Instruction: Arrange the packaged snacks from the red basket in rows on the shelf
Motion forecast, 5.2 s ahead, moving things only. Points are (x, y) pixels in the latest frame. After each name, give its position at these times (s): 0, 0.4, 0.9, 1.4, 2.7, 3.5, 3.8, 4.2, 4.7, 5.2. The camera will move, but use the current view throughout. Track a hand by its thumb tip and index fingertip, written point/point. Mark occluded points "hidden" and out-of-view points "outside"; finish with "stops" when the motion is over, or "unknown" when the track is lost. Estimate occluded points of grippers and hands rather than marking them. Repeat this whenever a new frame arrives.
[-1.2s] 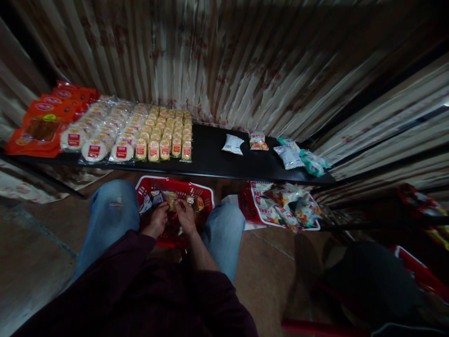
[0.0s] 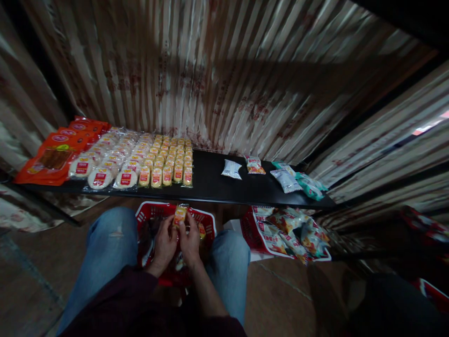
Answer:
small yellow snack packet with red label: (180, 215) (180, 202) (182, 189) (180, 180) (179, 179) stops
left hand: (176, 228)/(175, 218) (176, 215)/(178, 203) (177, 202)/(180, 189) (175, 191)/(178, 178) (177, 189)/(181, 178) (177, 189)/(181, 176) (177, 188)/(181, 175) (178, 189)/(182, 176) (178, 189)/(181, 177) (178, 189)/(183, 180)
right hand: (182, 222)/(184, 213) (184, 206)/(186, 200) (184, 193)/(186, 188) (183, 184)/(184, 177) (190, 177)/(194, 171) (189, 173)/(195, 168) (188, 175)/(193, 168) (189, 176)/(195, 169) (191, 181)/(196, 173) (189, 183)/(193, 176)

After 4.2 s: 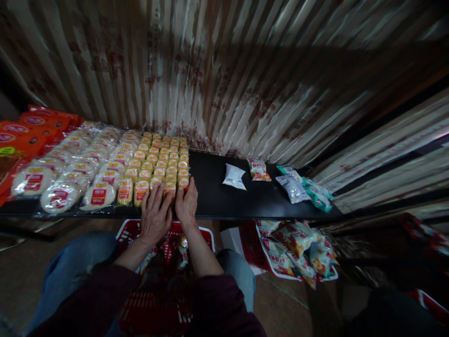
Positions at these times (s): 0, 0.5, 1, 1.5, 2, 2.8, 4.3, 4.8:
small yellow snack packet with red label: hidden hidden hidden hidden hidden (183, 253) (161, 271) (161, 262)
left hand: (168, 208)/(173, 192) (169, 208)/(172, 192) (168, 208)/(175, 196) (166, 208)/(175, 195) (166, 228)/(176, 217) (173, 276)/(173, 275) (160, 274)/(159, 263) (162, 272)/(160, 262)
right hand: (183, 189)/(191, 178) (185, 196)/(191, 184) (183, 199)/(188, 188) (179, 200)/(187, 187) (189, 238)/(188, 225) (190, 265)/(195, 252) unknown

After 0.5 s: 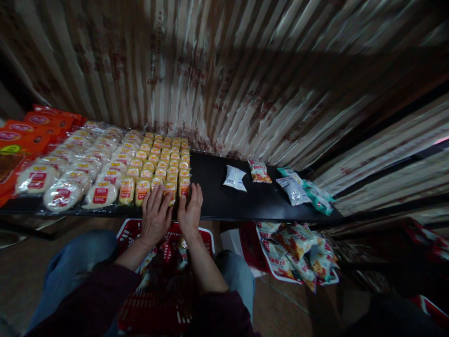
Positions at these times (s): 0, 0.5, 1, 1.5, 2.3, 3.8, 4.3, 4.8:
small yellow snack packet with red label: hidden hidden hidden hidden (183, 253) (161, 271) (161, 262) (160, 261)
left hand: (170, 208)/(173, 193) (169, 208)/(176, 197) (167, 208)/(176, 195) (167, 228)/(177, 217) (173, 277)/(173, 276) (160, 274)/(159, 263) (162, 272)/(160, 262) (160, 269)/(159, 264)
right hand: (186, 197)/(192, 185) (184, 200)/(189, 188) (180, 200)/(188, 188) (189, 238)/(189, 226) (190, 266)/(195, 252) unknown

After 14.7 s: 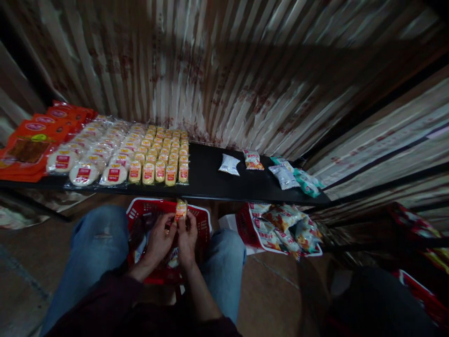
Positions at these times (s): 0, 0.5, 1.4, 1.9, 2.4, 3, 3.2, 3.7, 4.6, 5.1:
small yellow snack packet with red label: (181, 212) (173, 203) (159, 180) stops
left hand: (173, 223)/(175, 217) (167, 213)/(168, 208) (155, 192)/(157, 178) (159, 190)/(159, 179) (162, 188)/(161, 176) (162, 189)/(162, 176) (163, 190)/(164, 177) (164, 190)/(166, 178) (166, 190)/(166, 178) (167, 191)/(164, 175)
right hand: (182, 217)/(183, 212) (175, 207)/(177, 202) (163, 186)/(164, 178) (169, 186)/(166, 180) (171, 187)/(171, 177) (175, 187)/(172, 177) (181, 184)/(183, 173) (183, 180)/(188, 169) (186, 175)/(190, 168) (188, 167)/(192, 163)

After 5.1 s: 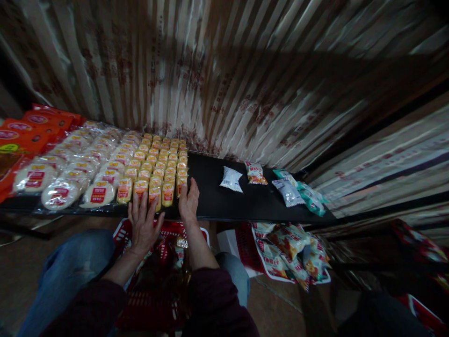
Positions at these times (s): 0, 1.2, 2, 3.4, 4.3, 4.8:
left hand: (161, 213)/(158, 196) (162, 212)/(157, 195) (166, 211)/(158, 194) (155, 298)/(158, 296) (161, 294)/(165, 288) (171, 259)/(172, 247)
right hand: (186, 185)/(190, 178) (191, 171)/(191, 169) (192, 168)/(190, 165) (177, 260)/(173, 255) (181, 258)/(184, 250) (183, 248)/(183, 244)

